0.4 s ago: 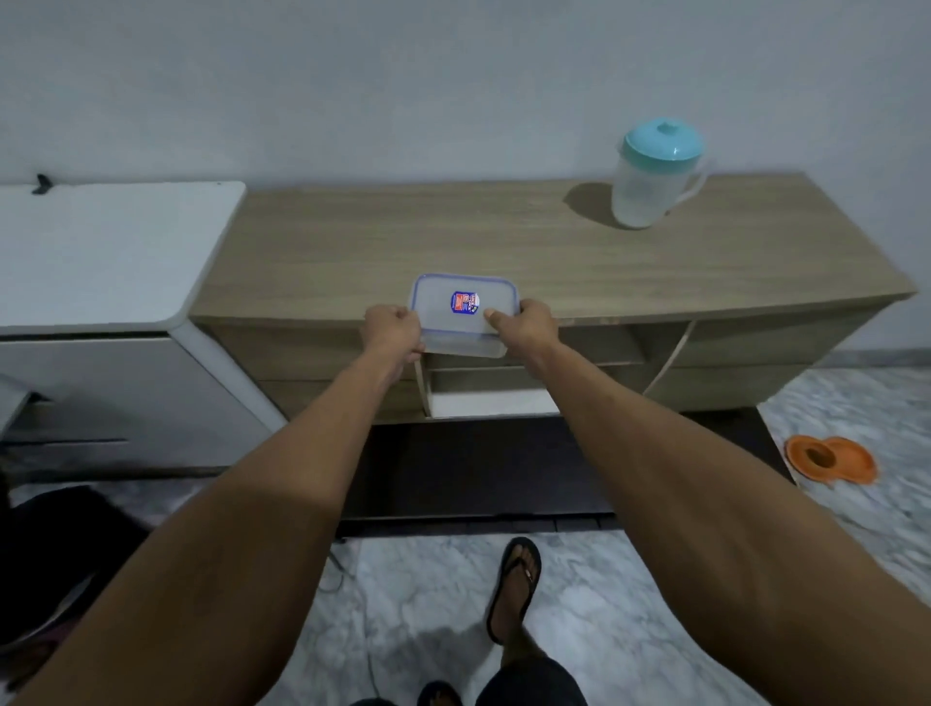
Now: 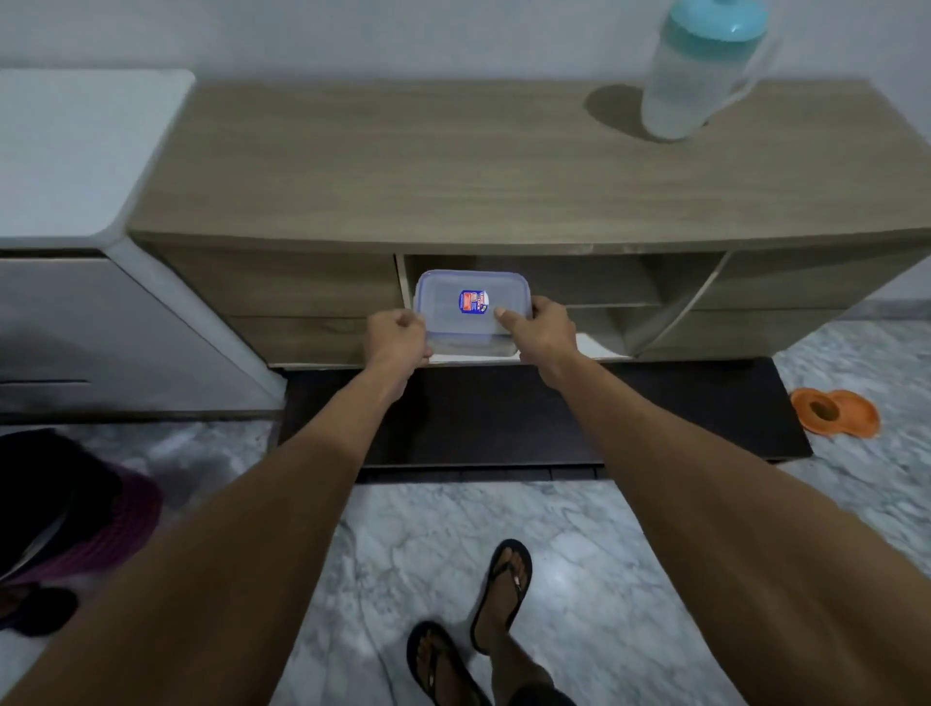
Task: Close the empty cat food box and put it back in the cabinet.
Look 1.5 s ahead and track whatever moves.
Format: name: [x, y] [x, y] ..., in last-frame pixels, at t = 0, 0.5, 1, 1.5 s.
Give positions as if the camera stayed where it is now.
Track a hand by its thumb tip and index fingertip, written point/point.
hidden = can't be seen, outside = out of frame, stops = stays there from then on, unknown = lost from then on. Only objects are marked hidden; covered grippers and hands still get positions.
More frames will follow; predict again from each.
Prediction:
clear plastic food box with blue-rimmed lid: [471, 310] [473, 288] [472, 267] [471, 270]
left hand: [416, 314]/[424, 319] [430, 296]/[441, 296] [436, 276]/[429, 274] [434, 285]/[433, 286]
right hand: [497, 308]/[509, 309] [493, 281]/[509, 278] [487, 255]/[498, 259] [506, 272]/[517, 269]

